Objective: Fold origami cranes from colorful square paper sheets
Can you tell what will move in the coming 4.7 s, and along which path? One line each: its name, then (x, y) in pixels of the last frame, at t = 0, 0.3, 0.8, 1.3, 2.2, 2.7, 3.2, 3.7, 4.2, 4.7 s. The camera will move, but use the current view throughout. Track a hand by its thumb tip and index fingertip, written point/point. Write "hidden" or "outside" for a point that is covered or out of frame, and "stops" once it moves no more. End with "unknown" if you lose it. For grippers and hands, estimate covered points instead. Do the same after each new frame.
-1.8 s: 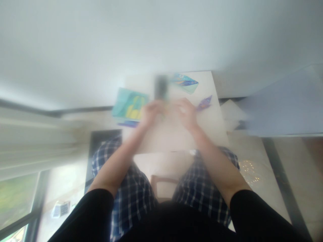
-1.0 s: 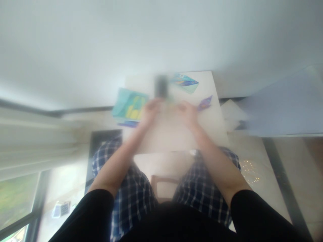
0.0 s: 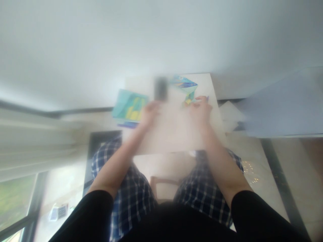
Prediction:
teal paper sheet with yellow pattern: (130, 106) (130, 106) (130, 106) (135, 105) (161, 104) (165, 100) (167, 103) (163, 104) (165, 107) (170, 105)
left hand: (158, 109)/(160, 104) (158, 109)/(160, 105) (155, 111)/(157, 107) (152, 121)/(147, 109) (152, 110)/(153, 102) (158, 103)/(155, 104) (156, 102)/(155, 105) (161, 104)/(159, 104) (161, 104)/(157, 100) (163, 106)/(161, 103)
right hand: (192, 103)/(195, 99) (185, 105)/(184, 101) (169, 117)/(164, 115) (165, 118)/(160, 116) (173, 106)/(172, 105) (177, 103)/(177, 101) unknown

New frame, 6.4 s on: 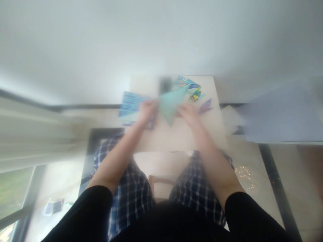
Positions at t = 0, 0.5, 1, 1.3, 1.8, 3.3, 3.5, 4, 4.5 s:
teal paper sheet with yellow pattern: (171, 103) (170, 99) (169, 97) (167, 96) (167, 98) (171, 103) (174, 99) (171, 100) (168, 100)
left hand: (160, 100)/(158, 107) (159, 98)/(157, 104) (157, 97)/(156, 103) (156, 97)/(155, 101) (155, 97)/(155, 102) (168, 115)/(164, 117) (163, 110)/(162, 107) (170, 111)/(166, 109) unknown
right hand: (173, 106)/(174, 109) (170, 109)/(172, 113) (168, 114)/(169, 114) (167, 117)/(170, 118) (167, 125)/(167, 123) (176, 104)/(179, 110) (176, 106)/(179, 102) (173, 108)/(175, 105) (174, 107)/(176, 106)

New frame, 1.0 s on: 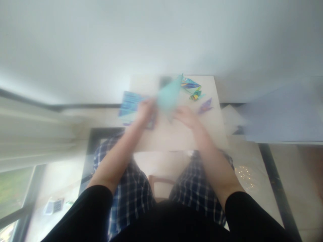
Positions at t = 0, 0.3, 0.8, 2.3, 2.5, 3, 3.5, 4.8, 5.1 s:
left hand: (157, 96)/(157, 103) (156, 97)/(156, 100) (155, 97)/(155, 102) (168, 115)/(164, 117) (164, 110)/(162, 106) (170, 110)/(166, 108) unknown
right hand: (169, 114)/(169, 114) (167, 116)/(170, 118) (167, 125)/(168, 123) (176, 103)/(180, 109) (176, 106)/(180, 102) (173, 107)/(176, 104) (175, 106)/(176, 105) (183, 97)/(179, 105) (179, 100)/(179, 103)

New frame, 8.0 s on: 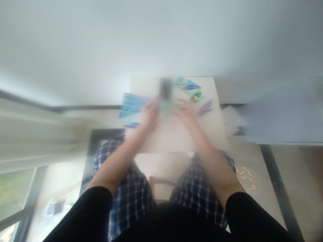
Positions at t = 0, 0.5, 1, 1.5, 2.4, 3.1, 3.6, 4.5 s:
teal paper sheet with yellow pattern: (166, 107) (166, 107) (166, 107) (168, 105) (171, 119) stops
left hand: (158, 99)/(160, 97) (158, 100)/(160, 99) (159, 103)/(160, 99) (162, 104)/(162, 99) (160, 102)/(162, 103) (160, 103)/(162, 104) (157, 103)/(161, 102) (163, 104)/(163, 105)
right hand: (173, 108)/(177, 100) (172, 107)/(177, 101) (172, 107)/(177, 101) (177, 106)/(177, 99) (174, 107)/(173, 100) (173, 111)/(172, 109) stops

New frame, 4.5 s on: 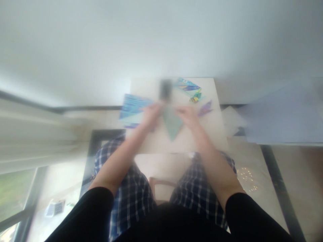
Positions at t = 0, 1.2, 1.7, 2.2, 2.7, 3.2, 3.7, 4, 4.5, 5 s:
teal paper sheet with yellow pattern: (172, 122) (174, 122) (175, 121) (174, 121) (175, 119) (175, 118) (176, 116) (176, 115) (176, 113) (177, 111)
left hand: (163, 104)/(164, 106) (165, 107)/(165, 111) (165, 106)/(165, 110) (160, 104)/(163, 103) (165, 109)/(164, 111) (168, 110)/(166, 113) (168, 112)/(167, 115) (169, 112)/(168, 113) (171, 114)/(169, 116) (171, 117)/(169, 118)
right hand: (173, 112)/(172, 110) (174, 110)/(173, 110) (175, 110)/(174, 109) (174, 111)/(174, 110) (176, 109)/(175, 108) (178, 107)/(177, 106) (180, 105)/(179, 105) (180, 105)/(179, 104) (181, 104)/(180, 104) (182, 103)/(181, 102)

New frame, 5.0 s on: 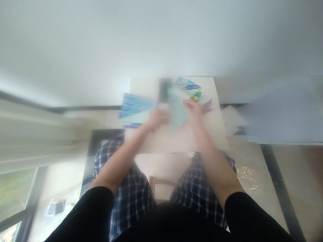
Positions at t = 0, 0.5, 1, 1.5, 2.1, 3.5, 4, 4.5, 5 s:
teal paper sheet with yellow pattern: (177, 111) (178, 110) (179, 108) (182, 107) (184, 105) (188, 103) (180, 106) (177, 108) (174, 110)
left hand: (170, 116)/(169, 117) (171, 119)/(170, 118) (170, 120)/(169, 120) (171, 121)/(170, 122) (170, 123)/(171, 123) (172, 123)/(174, 121) (171, 121)/(170, 123) (169, 117)/(168, 120) (171, 113)/(170, 115)
right hand: (182, 102)/(181, 102) (184, 101)/(183, 101) (184, 99)/(184, 100) (188, 98)/(187, 98) (191, 98)/(190, 97) (196, 96)/(194, 96) (187, 98)/(187, 99) (184, 100)/(184, 101) (180, 101)/(179, 102)

